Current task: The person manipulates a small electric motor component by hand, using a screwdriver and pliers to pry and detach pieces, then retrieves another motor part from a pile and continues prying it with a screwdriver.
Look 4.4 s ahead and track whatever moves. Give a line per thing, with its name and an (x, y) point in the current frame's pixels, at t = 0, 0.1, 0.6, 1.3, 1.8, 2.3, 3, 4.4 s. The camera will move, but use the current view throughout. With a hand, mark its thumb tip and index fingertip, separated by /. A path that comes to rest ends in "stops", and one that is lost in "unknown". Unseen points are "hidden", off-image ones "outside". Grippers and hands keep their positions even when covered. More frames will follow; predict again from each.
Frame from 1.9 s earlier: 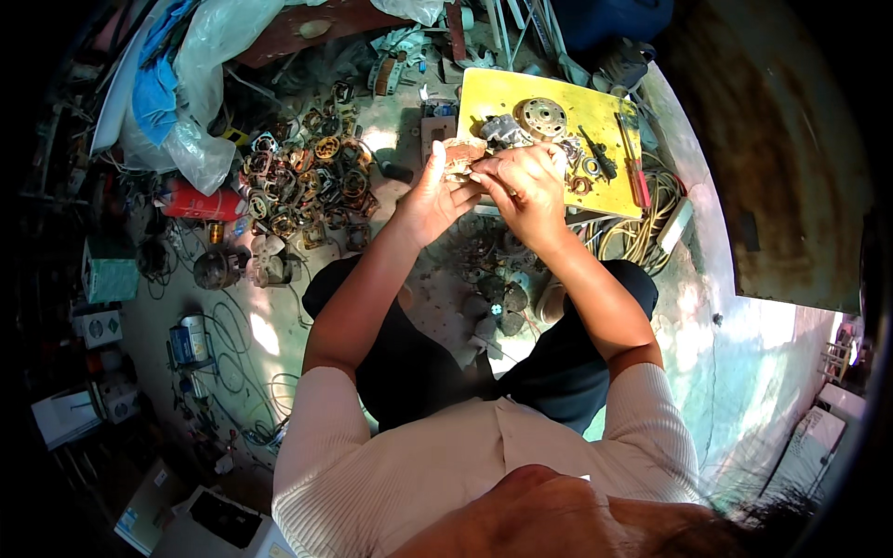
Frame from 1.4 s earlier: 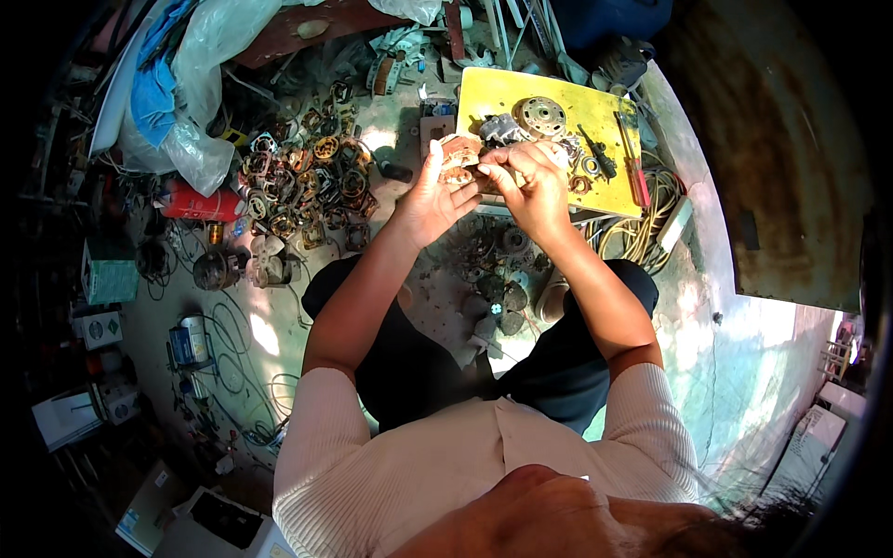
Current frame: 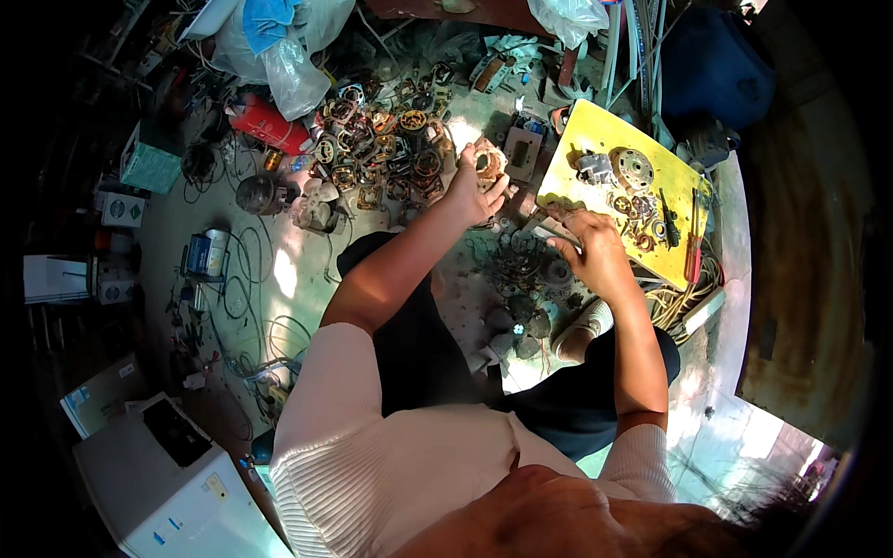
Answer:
rusty metal motor end cap: (486, 166) (484, 190) (481, 211) stops
round perforated metal motor cover: (632, 169) (632, 169) (632, 169) (632, 169) (643, 152) (665, 185) (581, 280) outside
small grey motor part: (594, 167) (594, 167) (594, 167) (594, 167) (594, 167) (592, 161) (519, 190) hidden
left hand: (467, 144)/(486, 161) (464, 169)/(481, 195) (463, 156)/(469, 167) (494, 185)/(488, 183) (490, 222)/(485, 211) (583, 168)/(577, 137) (492, 192)/(499, 190) (433, 78)/(460, 79)
right hand: (557, 242)/(559, 217) (554, 247)/(561, 232) (526, 268)/(541, 257) (609, 212)/(619, 200) (630, 161)/(658, 141) (694, 193)/(661, 176) (601, 278)/(582, 258) outside

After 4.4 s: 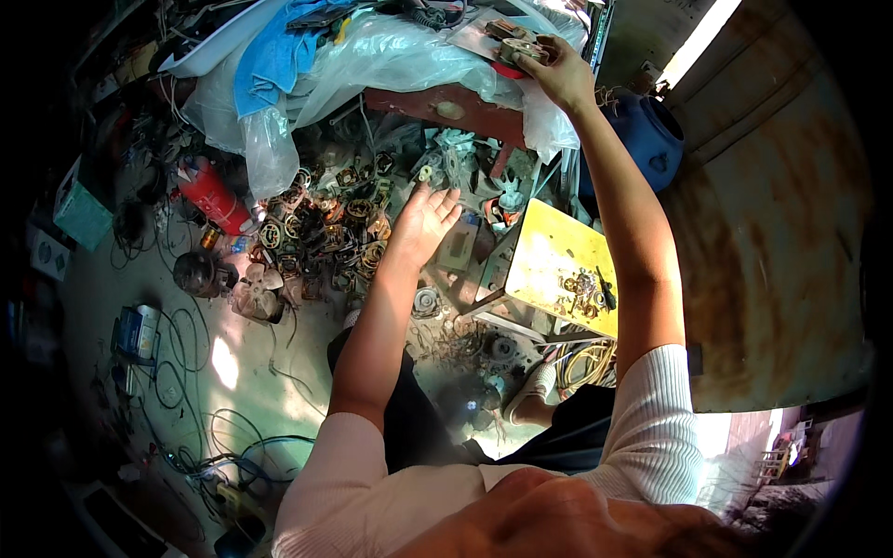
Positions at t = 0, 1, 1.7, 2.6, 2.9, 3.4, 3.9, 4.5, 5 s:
left hand: (423, 179)/(440, 182) (464, 266)/(452, 267) (450, 320)/(435, 296) (423, 339)/(419, 324) (433, 387)/(432, 374) (468, 306)/(468, 283) (290, 228)/(285, 226) (276, 241)/(274, 239) (276, 241)/(277, 242)
right hand: (519, 59)/(541, 40) (670, 387)/(678, 380) (670, 423)/(675, 420) (596, 444)/(580, 449) (482, 492)/(485, 496) (538, 416)/(540, 416) (571, 355)/(572, 345) (571, 354)/(571, 354) (543, 345)/(546, 356)

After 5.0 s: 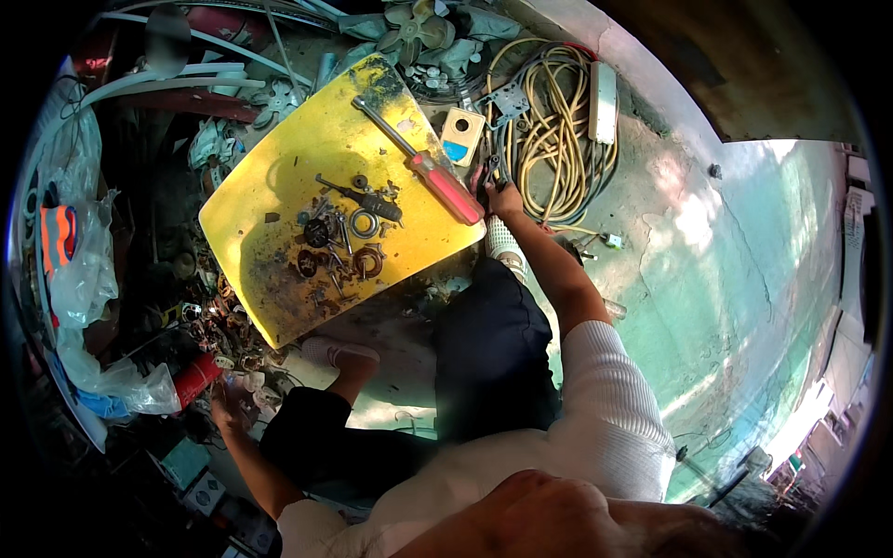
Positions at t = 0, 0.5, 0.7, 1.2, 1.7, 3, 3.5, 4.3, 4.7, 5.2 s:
red-and-black handled pliers: (490, 167) (514, 174) (527, 178) (570, 191) (368, 139) (336, 128) (335, 153) stops
off-white rectangular casing: (289, 216) (289, 216) (289, 216) (289, 216) (289, 216) (289, 216) (289, 216) (289, 216) (304, 208) (244, 238)
left hand: (217, 384)/(221, 376) (235, 374)/(235, 380) (225, 384)/(226, 378) (231, 368)/(230, 362) (240, 353)/(237, 345) (246, 377)/(246, 369) (205, 384)/(188, 378) (256, 356)/(238, 333) (244, 346)/(229, 321) (240, 349)/(223, 325)
right hand: (483, 184)/(502, 186) (486, 173)/(512, 176) (483, 161)/(487, 166) (560, 192)/(559, 192) (382, 139)/(402, 118) (347, 140)/(368, 70) (266, 320)/(233, 309) (331, 210)/(346, 201) (327, 200)/(346, 187) (269, 217)/(281, 201)

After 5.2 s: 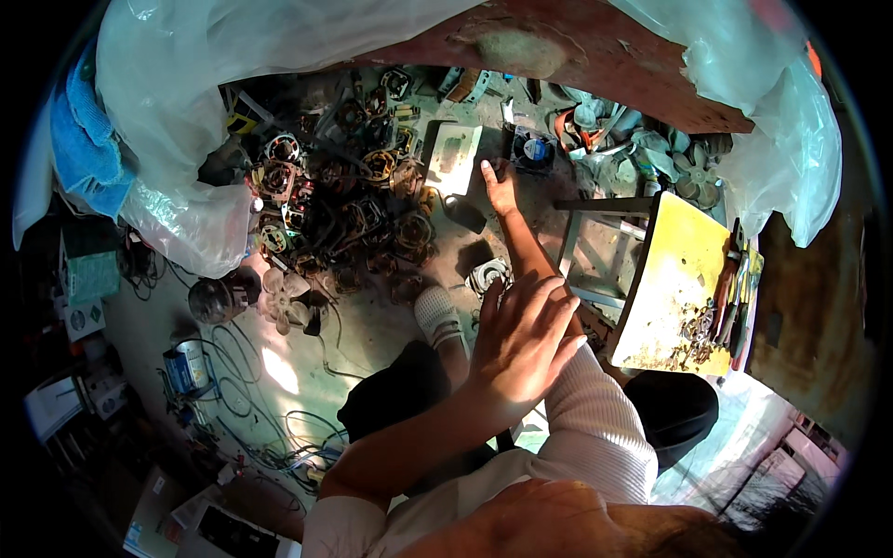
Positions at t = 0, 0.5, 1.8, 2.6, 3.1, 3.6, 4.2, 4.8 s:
square metal cooling fan: hidden (526, 168) (607, 427) (702, 452) (730, 374) (703, 348) (704, 351) (717, 352)
left hand: (577, 339)/(572, 296) (557, 356)/(547, 308) (500, 296)/(480, 268) (627, 462)/(632, 427) (687, 366)/(694, 331) (683, 380)/(701, 322) (672, 385)/(684, 286) (685, 407)/(707, 312)
right hand: (482, 163)/(499, 162) (499, 159)/(548, 153) (667, 449)/(586, 415) (731, 469)/(679, 437) (730, 411)/(706, 375) (710, 393)/(678, 343) (733, 392)/(677, 346) (749, 388)/(702, 332)

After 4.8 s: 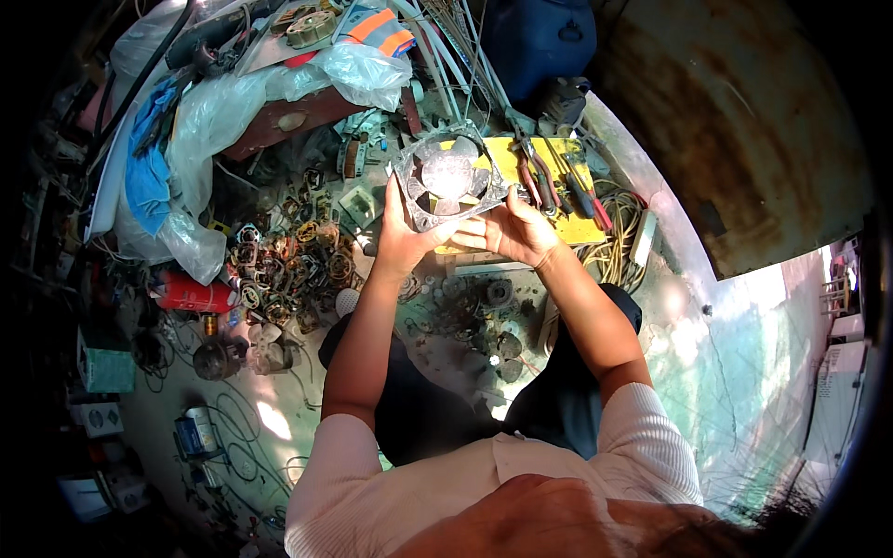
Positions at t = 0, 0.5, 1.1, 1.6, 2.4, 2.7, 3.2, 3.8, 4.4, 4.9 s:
square metal cooling fan: (448, 176) (463, 213) (466, 215) (439, 215) (387, 200) (382, 200) (367, 195) (382, 194) (390, 199) (380, 193)
black-handled screwdriver: (575, 187) (575, 187) (575, 187) (575, 187) (567, 176) (573, 169) (467, 234) (468, 240) (459, 240) (458, 229)
left hand: (456, 223)/(417, 160) (468, 256)/(430, 183) (476, 250)/(430, 178) (434, 228)/(422, 189) (328, 190)/(398, 168) (322, 190)/(392, 164) (320, 187)/(378, 162) (346, 185)/(384, 168) (353, 181)/(387, 167) (343, 178)/(376, 162)
right hand: (516, 183)/(456, 183) (496, 181)/(497, 163) (493, 184)/(495, 182) (499, 181)/(498, 184) (570, 188)/(585, 181) (578, 179)/(594, 173) (492, 252)/(475, 228) (496, 258)/(474, 234) (486, 260)/(465, 236) (486, 250)/(469, 227)

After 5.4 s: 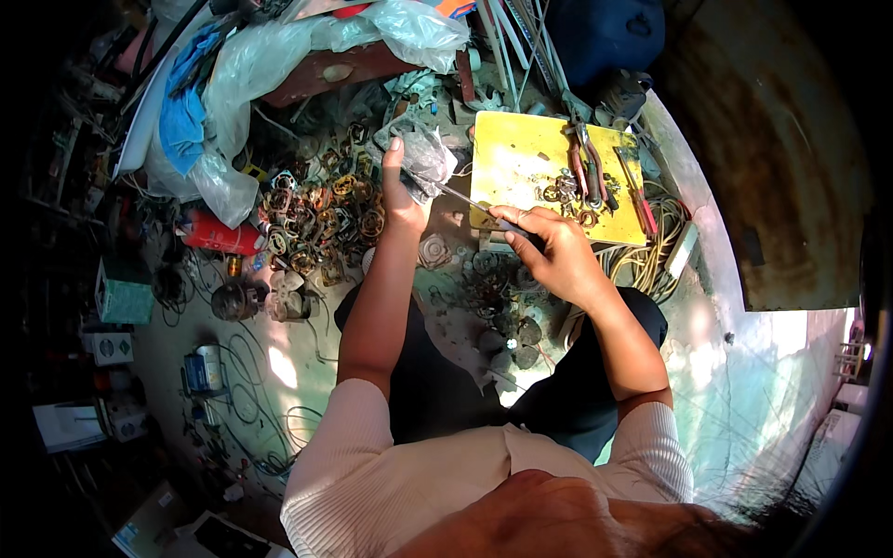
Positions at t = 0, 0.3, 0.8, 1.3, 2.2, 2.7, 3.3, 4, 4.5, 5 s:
black-handled screwdriver: (488, 215) (484, 216) (473, 229) (470, 231) (489, 222) (486, 223) (482, 230) (487, 229) (476, 230) (473, 233)
right hand: (513, 237)/(500, 209) (511, 244)/(502, 214) (491, 261)/(473, 234) (487, 261)/(475, 227) (517, 251)/(495, 222) (505, 246)/(487, 220) (499, 249)/(483, 223) (500, 247)/(486, 223) (487, 255)/(478, 227) (484, 256)/(477, 227)

